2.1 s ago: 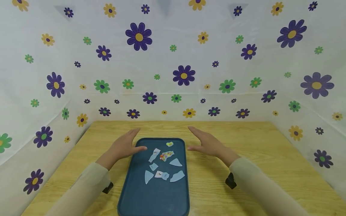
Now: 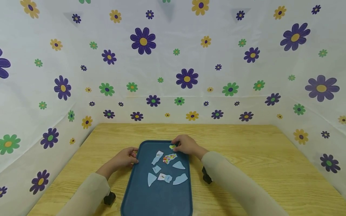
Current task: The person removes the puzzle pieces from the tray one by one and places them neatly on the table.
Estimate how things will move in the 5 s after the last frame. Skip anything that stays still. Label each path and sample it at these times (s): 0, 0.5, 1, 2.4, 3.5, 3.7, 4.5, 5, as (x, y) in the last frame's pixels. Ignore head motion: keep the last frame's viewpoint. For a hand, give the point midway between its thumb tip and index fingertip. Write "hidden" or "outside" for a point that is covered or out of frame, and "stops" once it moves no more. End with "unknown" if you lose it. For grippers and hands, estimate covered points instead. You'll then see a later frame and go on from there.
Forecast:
small yellow-green puzzle piece: (172, 147) (172, 148) (172, 148) (191, 134) (201, 132) stops
right hand: (173, 145) (173, 146) (173, 147) (191, 134) (201, 130) stops

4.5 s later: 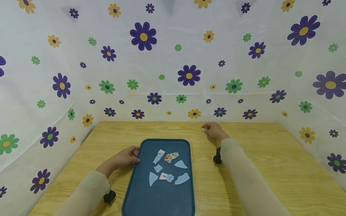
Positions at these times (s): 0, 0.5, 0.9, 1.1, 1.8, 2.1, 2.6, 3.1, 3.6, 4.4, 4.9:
right hand: (204, 129) (203, 128) (204, 127) (204, 127) (194, 139) (190, 149) (182, 159) (180, 162) (180, 163) (180, 162) (181, 159)

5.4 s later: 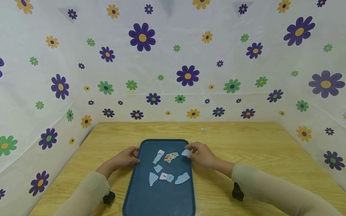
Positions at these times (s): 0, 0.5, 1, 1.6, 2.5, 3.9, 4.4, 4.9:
light blue triangular puzzle piece: (187, 153) (196, 145) (203, 139) (206, 136) stops
right hand: (187, 150) (196, 143) (202, 137) (206, 133) (205, 133) (201, 132) (195, 136) (183, 143)

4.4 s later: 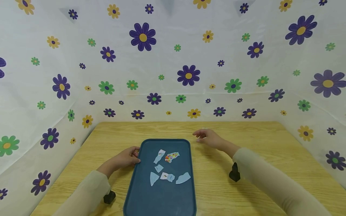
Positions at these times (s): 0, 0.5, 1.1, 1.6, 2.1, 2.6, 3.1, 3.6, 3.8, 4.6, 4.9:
multicolored patterned puzzle piece: (172, 157) (172, 157) (172, 157) (172, 157) (171, 157) (171, 157) (171, 157) (173, 153) (176, 151) (194, 144) (203, 142)
right hand: (195, 136) (184, 143) (173, 150) (171, 152) (170, 155) (170, 156) (170, 156) (173, 151) (175, 150) (194, 142) (202, 141)

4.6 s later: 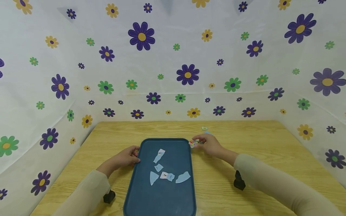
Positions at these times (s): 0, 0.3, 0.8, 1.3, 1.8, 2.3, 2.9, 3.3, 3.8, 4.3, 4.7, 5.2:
multicolored patterned puzzle piece: (194, 143) (203, 142) (209, 139) stops
right hand: (194, 142) (202, 140) (208, 138) (209, 138) (208, 138) (208, 138) (208, 138) (207, 136) (199, 141) (192, 149) (187, 158) (184, 167)

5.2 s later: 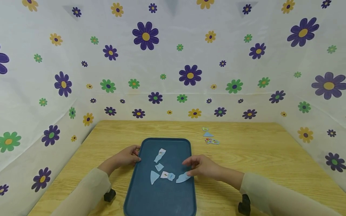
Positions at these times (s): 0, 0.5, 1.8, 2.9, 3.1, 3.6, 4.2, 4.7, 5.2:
long curved light blue puzzle piece: (183, 177) (183, 177) (183, 178) (196, 161) (200, 159) (210, 152) (213, 149) stops
right hand: (185, 167) (184, 174) (183, 176) (196, 160) (200, 157) (209, 151) (212, 148) stops

